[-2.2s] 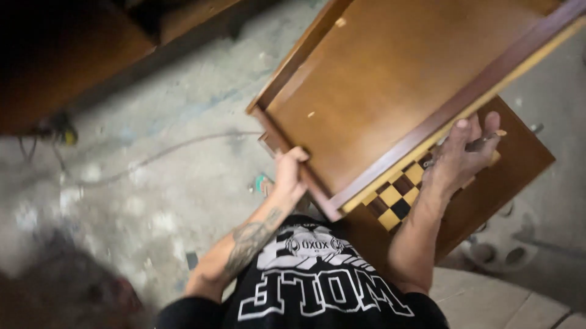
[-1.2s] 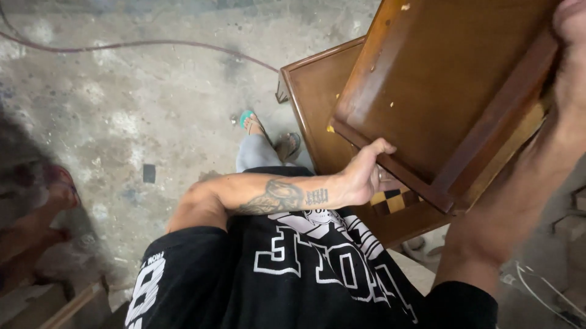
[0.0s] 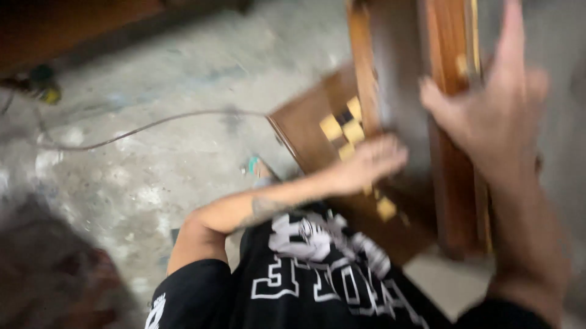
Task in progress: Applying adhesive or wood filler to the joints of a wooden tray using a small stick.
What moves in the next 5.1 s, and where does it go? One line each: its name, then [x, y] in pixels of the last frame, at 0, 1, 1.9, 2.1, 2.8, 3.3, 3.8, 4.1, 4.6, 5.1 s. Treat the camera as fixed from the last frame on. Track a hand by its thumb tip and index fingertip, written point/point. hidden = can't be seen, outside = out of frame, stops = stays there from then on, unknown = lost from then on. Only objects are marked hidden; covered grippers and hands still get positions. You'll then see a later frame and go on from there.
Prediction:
wooden tray: [430, 123] [439, 207] [448, 321] [428, 311] outside [311, 188] [365, 155] [372, 136] [405, 126] [413, 118]
small applicator stick: hidden hidden [334, 320] [312, 306] [127, 296] [214, 216] [195, 186] [207, 175] [209, 166] [211, 156]
left hand: [403, 161]/[395, 170] [447, 155]/[437, 144] [492, 288]/[481, 281] [479, 296]/[476, 281] outside [309, 224]/[317, 225] [371, 140]/[365, 133] [367, 137]/[390, 144] [369, 139]/[379, 145] [363, 137]/[391, 136]
right hand: [425, 80]/[499, 17] [517, 306]/[509, 314] [333, 318]/[330, 315] [311, 305]/[312, 302] [129, 294]/[132, 293] [216, 217]/[218, 214] [196, 185]/[197, 183] [205, 171]/[206, 169] [209, 153]/[211, 152] [211, 155]/[213, 155]

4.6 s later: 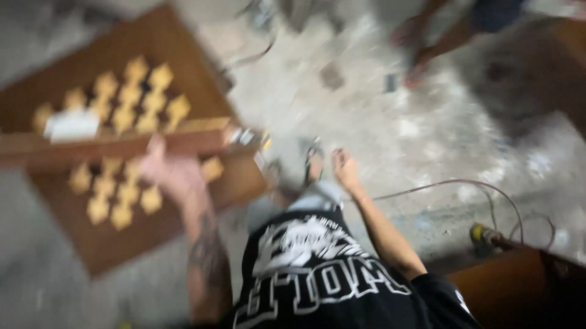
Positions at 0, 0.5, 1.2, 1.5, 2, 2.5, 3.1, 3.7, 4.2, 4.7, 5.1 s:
wooden tray: [119, 146] [121, 150] [159, 155] [167, 153] [173, 150] [177, 146] [181, 145] [149, 165] [131, 145] [136, 144] [129, 154]
small applicator stick: [335, 143] [332, 151] [281, 145] [285, 145] [293, 143] [285, 149] [280, 148] [309, 168] [332, 183] [329, 170] [334, 131]
left hand: [159, 139]/[150, 133] [166, 143]/[138, 140] [176, 145]/[174, 157] [176, 143]/[171, 144] [177, 142]/[177, 162] [179, 139]/[177, 152] [180, 136]/[166, 134] [171, 136]/[166, 132] [159, 172]/[160, 168] [157, 201]/[154, 191] [179, 178]/[179, 175]
right hand: [335, 155]/[334, 156] [331, 152]/[330, 153] [287, 151]/[278, 143] [285, 151]/[282, 154] [286, 150]/[292, 156] [288, 154]/[279, 149] [287, 154]/[277, 148] [302, 176]/[301, 178] [330, 184]/[329, 181] [328, 173]/[325, 165] [334, 136]/[330, 127]

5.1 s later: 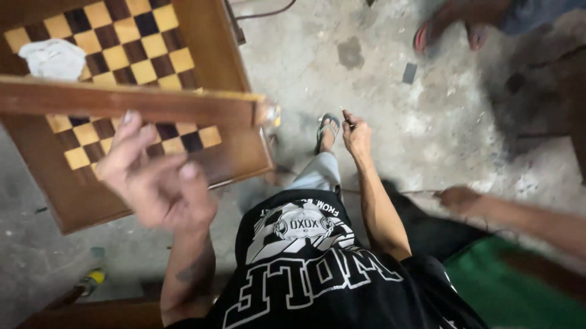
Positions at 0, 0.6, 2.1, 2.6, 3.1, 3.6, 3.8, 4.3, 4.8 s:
wooden tray: [119, 102] [141, 120] [214, 123] stops
small applicator stick: [347, 117] [385, 67] outside outside outside outside outside outside outside
left hand: [185, 163]/[185, 157] [367, 113]/[362, 107] outside outside outside outside outside outside outside
right hand: [346, 122]/[344, 111] [384, 75]/[377, 65] outside outside outside outside outside outside outside

